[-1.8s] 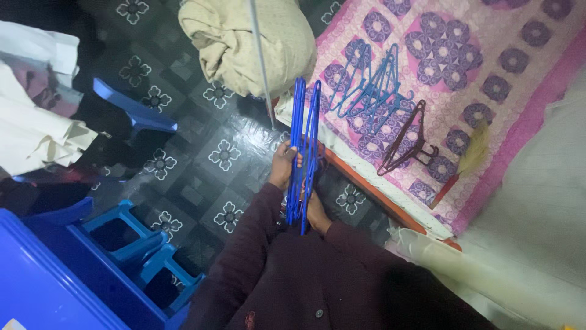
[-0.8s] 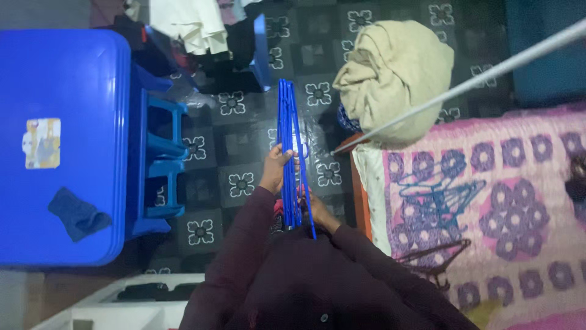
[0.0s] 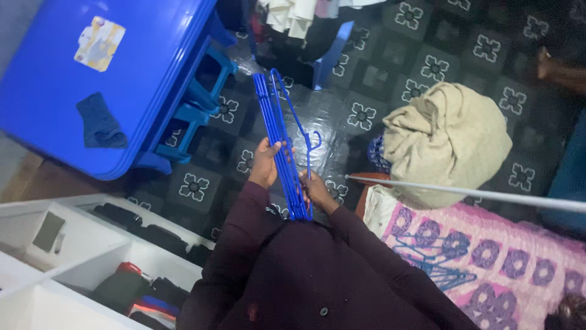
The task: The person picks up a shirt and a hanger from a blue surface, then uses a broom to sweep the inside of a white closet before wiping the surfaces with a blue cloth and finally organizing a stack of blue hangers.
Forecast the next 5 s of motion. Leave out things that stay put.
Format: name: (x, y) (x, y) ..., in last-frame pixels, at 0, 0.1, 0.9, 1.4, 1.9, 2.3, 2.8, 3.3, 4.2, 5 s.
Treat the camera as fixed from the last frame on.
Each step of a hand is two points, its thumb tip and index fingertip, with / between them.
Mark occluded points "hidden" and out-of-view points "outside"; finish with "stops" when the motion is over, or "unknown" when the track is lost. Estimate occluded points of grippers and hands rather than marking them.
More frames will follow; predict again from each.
bunch of dark blue hangers: (284, 147) (278, 143) (188, 90) (155, 49) (112, 11) outside outside outside outside hidden
left hand: (279, 143)/(279, 141) (273, 139)/(273, 136) (203, 92)/(205, 88) (169, 50)/(173, 47) (130, 30)/(128, 31) (123, 38)/(131, 41) (116, 34)/(123, 34) (111, 37)/(119, 38) (182, 40)/(190, 41) (319, 197)/(323, 199)
right hand: (302, 173)/(300, 180) (296, 170)/(294, 175) (212, 124)/(212, 124) (185, 93)/(182, 94) (170, 54)/(170, 54) (137, 27)/(136, 22) outside outside (181, 30)/(182, 21) (323, 223)/(329, 220)

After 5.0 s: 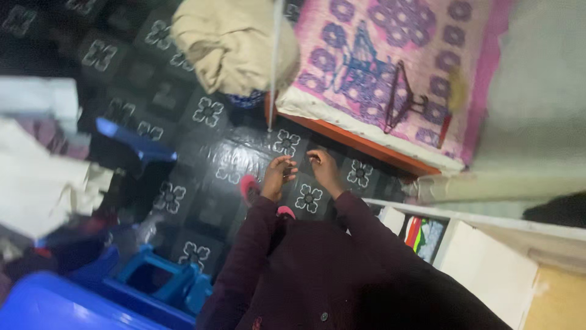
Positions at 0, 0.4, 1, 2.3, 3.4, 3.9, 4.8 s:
bunch of light blue hangers: (362, 62) (362, 62) (362, 62) (361, 42) (349, 44) (343, 44) (336, 41)
left hand: (287, 162)/(289, 157) (312, 127)/(315, 127) (324, 104)/(325, 104) (327, 97)/(328, 98) (320, 101)/(320, 104) (315, 104)/(316, 105) (312, 108)/(312, 109)
right hand: (312, 158)/(309, 153) (338, 135)/(336, 132) (360, 107)/(359, 106) (359, 70)/(359, 66) (338, 76)/(340, 80) (329, 78)/(332, 80) (323, 79)/(330, 76)

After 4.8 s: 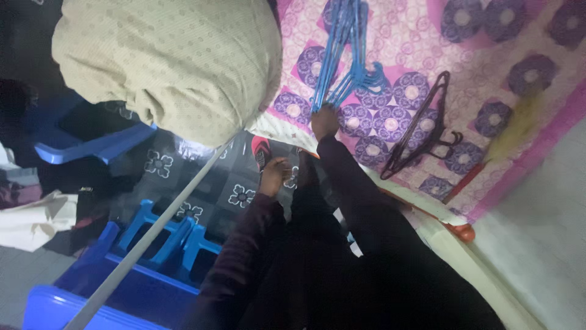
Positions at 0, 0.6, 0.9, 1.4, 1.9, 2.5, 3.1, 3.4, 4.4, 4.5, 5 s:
bunch of light blue hangers: (343, 53) (349, 47) (332, 78) (286, 154) (268, 206) (224, 324) outside outside outside outside outside
left hand: (285, 163)/(287, 159) (283, 166)/(286, 163) (292, 156)/(289, 148) (297, 151)/(303, 145) (281, 205)/(289, 195) (241, 312)/(249, 295) outside/(197, 315) outside outside outside outside
right hand: (313, 108)/(325, 103) (311, 101)/(319, 98) (314, 142)/(318, 140) (298, 212)/(298, 203) (280, 256)/(273, 241) (207, 297)/(198, 270) outside (129, 307)/(144, 298) outside outside outside

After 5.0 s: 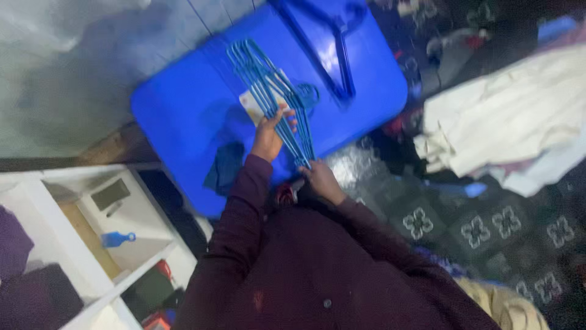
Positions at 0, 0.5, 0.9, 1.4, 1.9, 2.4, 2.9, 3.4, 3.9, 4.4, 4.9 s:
bunch of light blue hangers: (277, 101) (268, 82) (265, 71) (258, 65) stops
left hand: (278, 116)/(284, 109) (271, 102)/(256, 94) (263, 89)/(250, 81) (270, 105)/(262, 94) (266, 120)/(261, 107) (295, 156)/(298, 147) (352, 249)/(359, 245) outside outside outside outside
right hand: (300, 169)/(304, 170) (306, 131)/(307, 131) (292, 126)/(293, 125) (279, 121)/(282, 116) (276, 134)/(280, 116) (299, 176)/(308, 158) (356, 293)/(373, 289) outside outside outside outside

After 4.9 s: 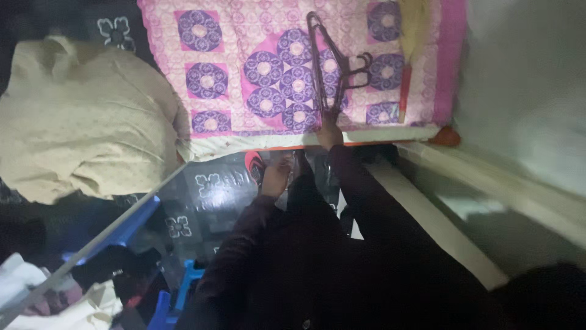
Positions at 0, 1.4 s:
bunch of maroon hangers: (330, 68) (211, 240)
left hand: (288, 165)/(289, 156) (237, 256)/(231, 248)
right hand: (317, 127)/(324, 111) (253, 277)/(254, 272)

